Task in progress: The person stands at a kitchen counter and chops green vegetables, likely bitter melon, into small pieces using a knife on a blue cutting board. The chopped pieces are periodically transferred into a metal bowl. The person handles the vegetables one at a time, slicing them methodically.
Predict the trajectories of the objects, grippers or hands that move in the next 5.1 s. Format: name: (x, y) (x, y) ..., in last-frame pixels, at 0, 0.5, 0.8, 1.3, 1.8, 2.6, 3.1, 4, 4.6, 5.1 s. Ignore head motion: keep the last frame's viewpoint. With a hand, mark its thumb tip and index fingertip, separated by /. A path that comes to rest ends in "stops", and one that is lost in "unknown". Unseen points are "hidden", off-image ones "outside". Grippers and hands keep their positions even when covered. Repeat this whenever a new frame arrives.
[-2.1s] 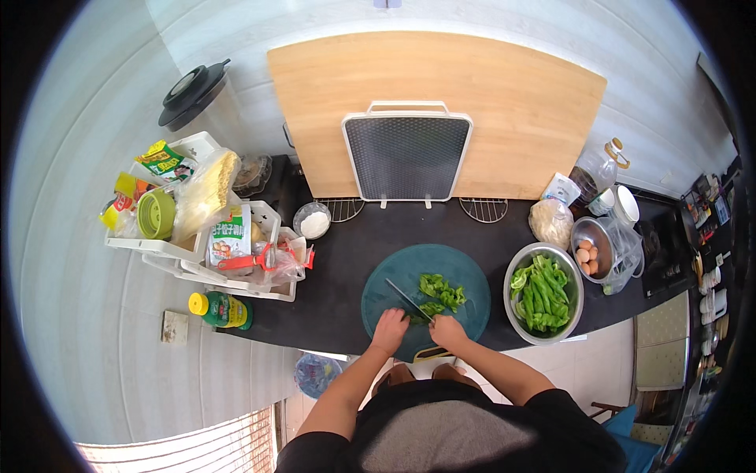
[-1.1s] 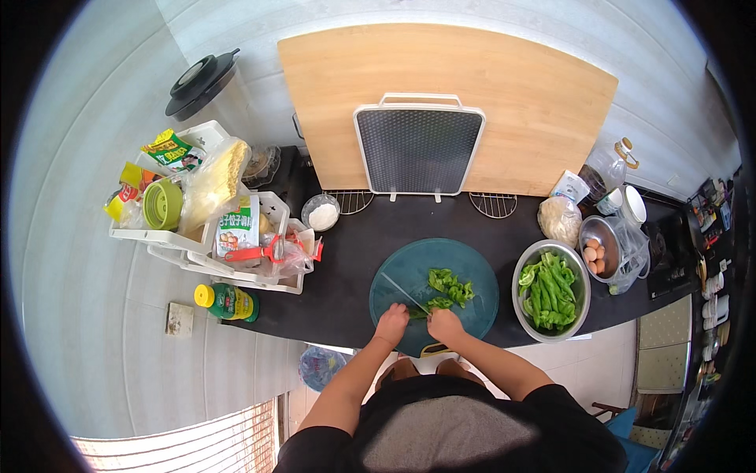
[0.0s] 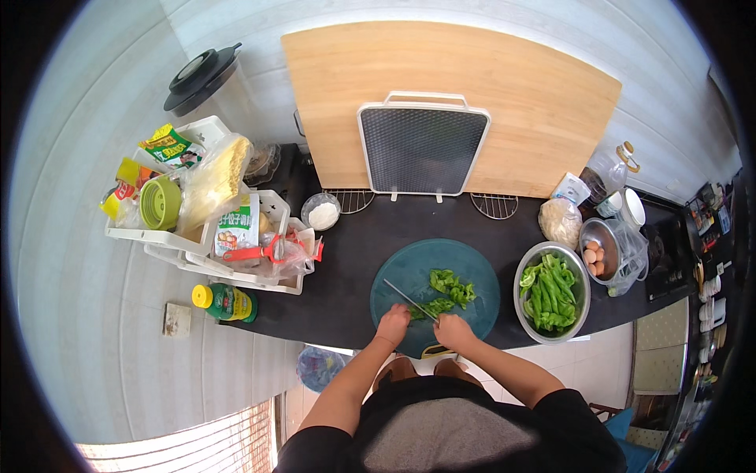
kitchen knife: (413, 302) (407, 296) (414, 296) (400, 301) (405, 306) (436, 279) (516, 288) (572, 293) (531, 271) (422, 309)
green pepper: hidden hidden hidden hidden hidden hidden hidden (517, 308) (477, 284) (382, 286)
left hand: (405, 320)/(405, 320) (405, 320)/(406, 318) (404, 318)/(406, 316) (402, 321)/(406, 318) (402, 318)/(400, 317) (409, 309)/(409, 307) (455, 282)/(459, 275) (521, 299)/(510, 293) (462, 296)/(464, 283) (369, 308)/(366, 297)
right hand: (436, 324)/(442, 326) (429, 321)/(432, 322) (433, 321)/(439, 323) (423, 325)/(427, 326) (428, 329)/(433, 330) (447, 309)/(452, 311) (513, 316)/(516, 321) (568, 321)/(569, 324) (533, 301)/(537, 302) (446, 328)/(451, 327)

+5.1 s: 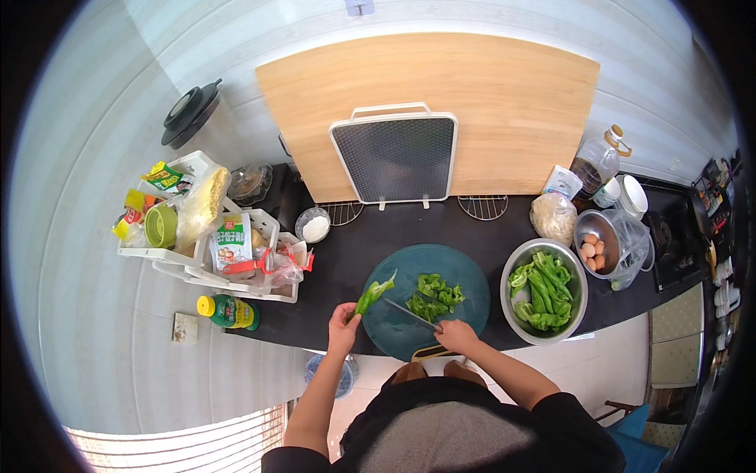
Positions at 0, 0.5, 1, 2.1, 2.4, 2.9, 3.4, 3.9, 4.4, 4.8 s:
kitchen knife: (413, 315) (444, 301) (429, 310) (420, 307) (421, 308) (419, 298) (411, 306) (427, 293) (427, 299) (417, 309)
green pepper: (372, 294) (409, 315) stops
left hand: (360, 315)/(357, 305) (392, 325)/(401, 311) (392, 326)/(405, 317) (396, 325)/(406, 314) (395, 323)/(404, 313) (396, 325)/(406, 313) (397, 325)/(406, 313) (404, 323)/(409, 307) (390, 326)/(394, 315) (387, 321)/(397, 313)
right hand: (437, 332)/(443, 332) (458, 325)/(464, 326) (449, 330)/(453, 329) (442, 328)/(446, 329) (445, 328)/(448, 328) (438, 318)/(443, 318) (435, 327)/(438, 328) (444, 317)/(450, 319) (447, 321)/(453, 322) (443, 325)/(449, 324)

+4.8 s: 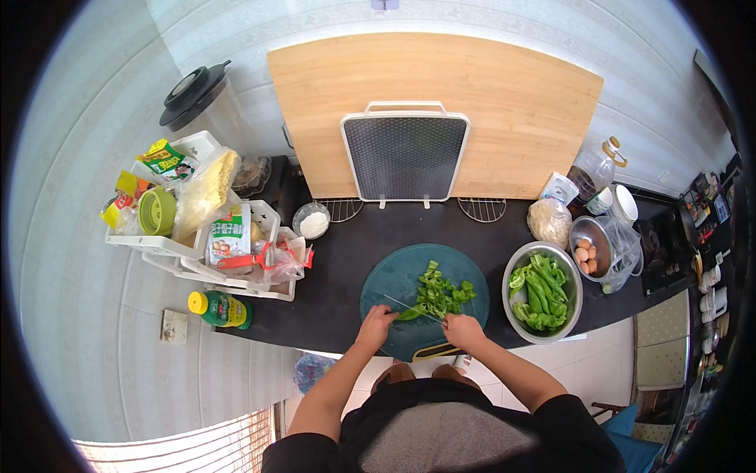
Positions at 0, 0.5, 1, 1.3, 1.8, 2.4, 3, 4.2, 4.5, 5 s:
kitchen knife: (417, 310) (417, 302) (411, 294) (416, 304) (403, 297) (413, 301) (413, 299) (410, 306) (400, 296) (417, 311)
right hand: (443, 326)/(449, 325) (443, 321)/(446, 321) (434, 316)/(438, 317) (441, 320)/(447, 322) (426, 313)/(429, 315) (438, 320)/(442, 322) (436, 320)/(440, 321) (435, 328)/(438, 329) (422, 319)/(427, 320) (440, 330)/(447, 331)

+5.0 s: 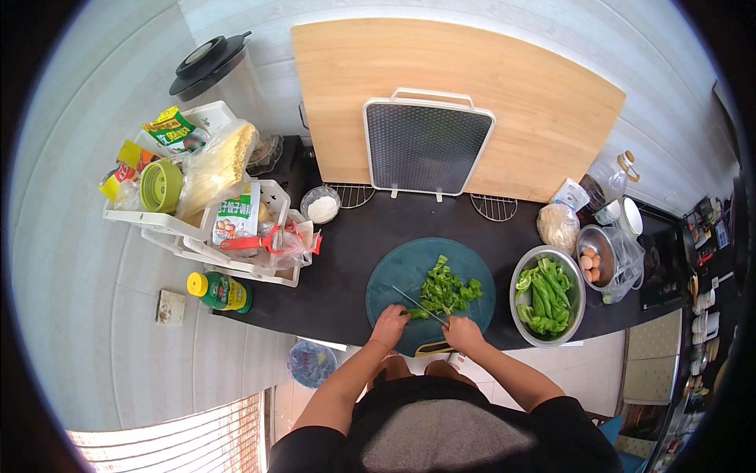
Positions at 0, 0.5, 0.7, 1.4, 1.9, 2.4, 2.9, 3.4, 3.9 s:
kitchen knife: (422, 306) (406, 313) (399, 306) (411, 310) (409, 315) (407, 316) (393, 297) (403, 307) (388, 298)
right hand: (443, 327)/(450, 329) (435, 330)/(439, 329) (427, 325)/(432, 323) (434, 330)/(440, 330) (434, 333)/(441, 332) (438, 332)/(442, 329) (419, 317)/(423, 315) (429, 325)/(434, 326) (415, 317)/(419, 318)

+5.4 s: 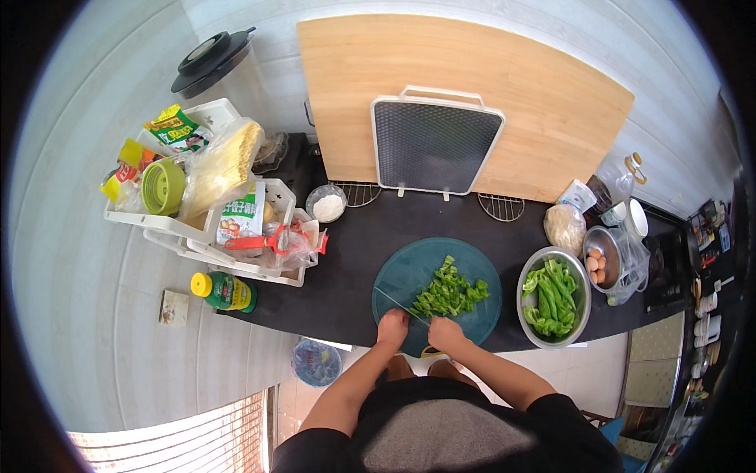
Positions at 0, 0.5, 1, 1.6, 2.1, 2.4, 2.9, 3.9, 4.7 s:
kitchen knife: (405, 309) (416, 279) (484, 292) (564, 296) (588, 312) (570, 285) (422, 313) (421, 310) (421, 303)
green pepper: hidden hidden hidden hidden (546, 321) (517, 268) (370, 287) (413, 316) (417, 316)
left hand: (405, 316)/(404, 317) (408, 313)/(405, 312) (430, 303)/(423, 279) (525, 307)/(531, 301) (539, 325)/(539, 314) (510, 287)/(507, 278) (374, 306)/(365, 298) (404, 321)/(400, 315) (408, 323)/(403, 319)
right hand: (430, 329)/(434, 329) (427, 310)/(432, 312) (485, 323)/(489, 325) (555, 326)/(556, 329) (578, 338)/(576, 342) (565, 317)/(565, 320) (447, 332)/(452, 330) (443, 331)/(449, 330) (441, 326)/(446, 325)

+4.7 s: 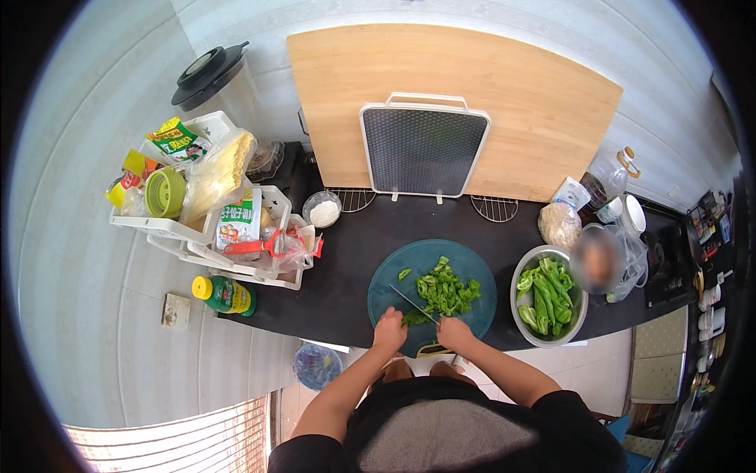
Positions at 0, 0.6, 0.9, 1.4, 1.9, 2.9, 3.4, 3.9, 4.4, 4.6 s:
kitchen knife: (417, 306) (414, 309) (416, 294) (416, 304) (419, 303) (396, 304) (407, 305) (399, 285) (407, 306) (404, 302)
right hand: (437, 328)/(442, 327) (437, 327)/(440, 325) (436, 319)/(441, 319) (440, 325)/(446, 325) (439, 327)/(444, 328) (424, 325)/(428, 324) (430, 327)/(436, 329) (418, 313)/(424, 315) (431, 327)/(437, 327) (427, 326)/(431, 327)

